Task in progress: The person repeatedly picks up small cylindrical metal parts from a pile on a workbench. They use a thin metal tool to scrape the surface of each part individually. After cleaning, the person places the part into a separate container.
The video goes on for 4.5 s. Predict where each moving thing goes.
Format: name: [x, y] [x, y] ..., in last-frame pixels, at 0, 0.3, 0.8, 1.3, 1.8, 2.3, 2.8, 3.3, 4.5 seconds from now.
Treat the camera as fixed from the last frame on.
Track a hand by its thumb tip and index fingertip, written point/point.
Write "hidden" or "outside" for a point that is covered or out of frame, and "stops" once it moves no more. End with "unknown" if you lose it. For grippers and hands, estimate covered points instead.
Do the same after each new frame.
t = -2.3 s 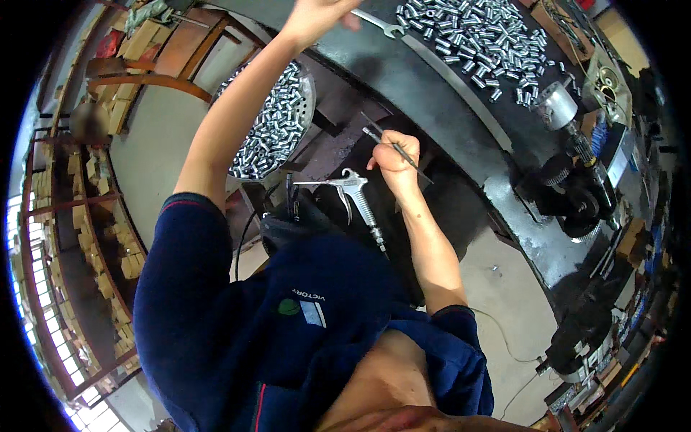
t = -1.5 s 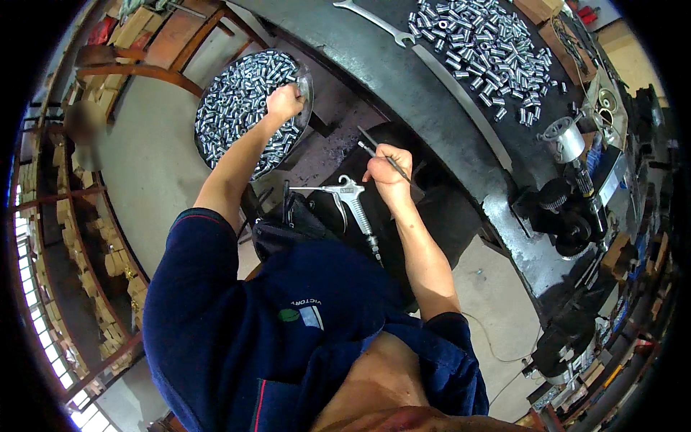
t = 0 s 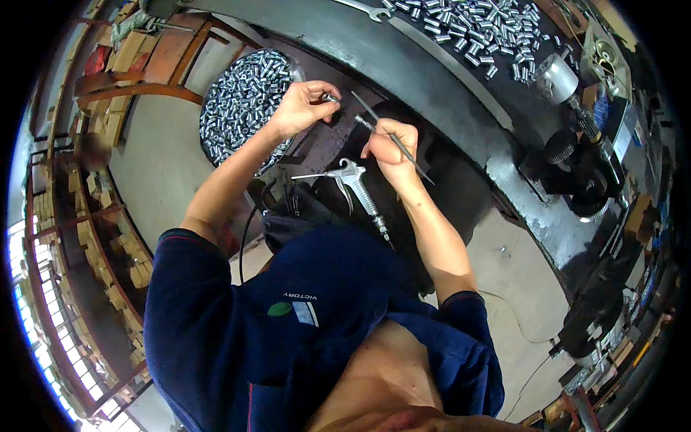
thin metal file: [393, 137] [383, 147] [391, 138] [380, 132] [379, 136] [378, 137] [381, 139] [383, 141] [391, 134]
short metal gauge rod: [366, 124] [349, 138] [363, 128] [359, 126] [358, 129] [358, 132] [356, 129] [357, 129] [365, 124]
small cylindrical metal part: [330, 98] [321, 102] [316, 81] hidden hidden hidden hidden hidden hidden
small cylindrical metal part: hidden hidden hidden hidden hidden [292, 96] [334, 115] [345, 123] [348, 112]
left hand: [337, 108]/[339, 102] [321, 107]/[326, 96] [316, 87]/[320, 75] outside [270, 102]/[275, 95] [289, 100]/[291, 91] [332, 123]/[338, 111] [349, 116]/[348, 126] [355, 114]/[357, 112]
right hand: [371, 141]/[381, 151] [362, 154]/[372, 161] [368, 142]/[379, 150] [369, 138]/[375, 148] [366, 143]/[375, 151] [365, 143]/[373, 152] [364, 145]/[373, 150] [363, 146]/[375, 149] [371, 134]/[376, 147]

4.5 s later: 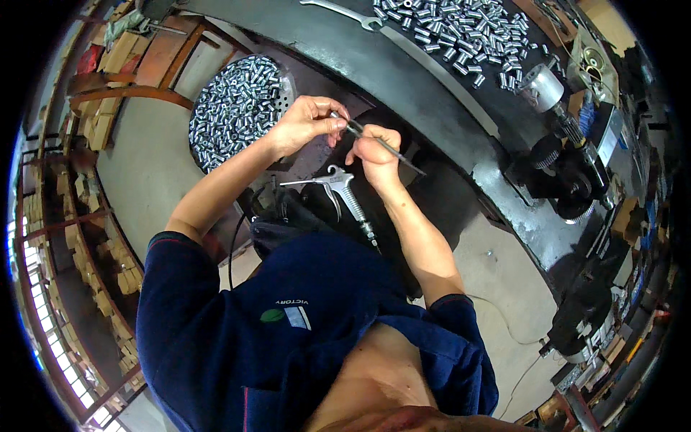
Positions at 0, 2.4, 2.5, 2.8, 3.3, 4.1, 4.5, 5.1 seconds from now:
thin metal file: [380, 141] [375, 152] [374, 159] [399, 218] [537, 306] hidden hidden hidden
short metal gauge rod: [354, 131] [353, 145] [357, 157] [374, 200] [545, 286] hidden hidden hidden
silver air blow gun: [341, 186] [341, 186] [341, 186] [341, 186] [341, 186] [341, 186] [347, 185] [272, 119]
left hand: [345, 121]/[347, 119] [255, 127]/[250, 123] [258, 126]/[254, 125] [254, 127]/[248, 127] [252, 119]/[249, 116] [245, 123]/[245, 119] [232, 136]/[225, 128] [248, 131]/[241, 123]
right hand: [360, 141]/[365, 154] [366, 155]/[368, 164] [364, 171]/[371, 179] [378, 220]/[398, 228] [530, 285]/[532, 298] [543, 273]/[545, 259] [378, 209]/[377, 198] [309, 146]/[317, 146]

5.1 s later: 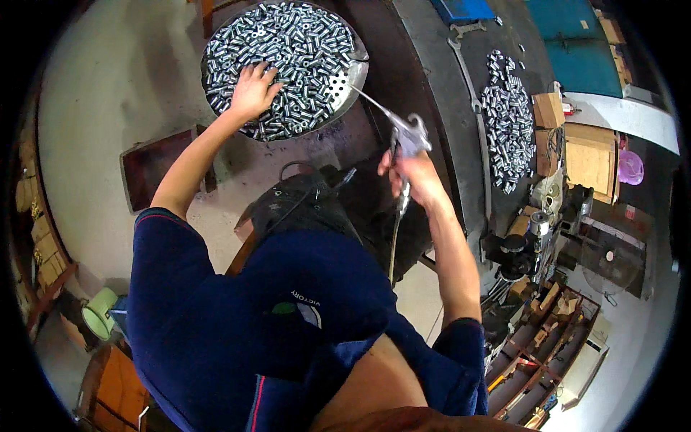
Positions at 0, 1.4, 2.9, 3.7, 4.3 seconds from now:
silver air blow gun: [409, 137] [379, 72] [365, 127] [369, 78] [384, 78]
left hand: [280, 84]/[275, 68] [306, 96]/[314, 78] [319, 96]/[332, 79] [290, 48]/[288, 33] [325, 37]/[324, 34]
right hand: [391, 163]/[386, 162] [380, 98]/[389, 105] [372, 150]/[385, 147] [377, 101]/[387, 104] [384, 105]/[391, 114]

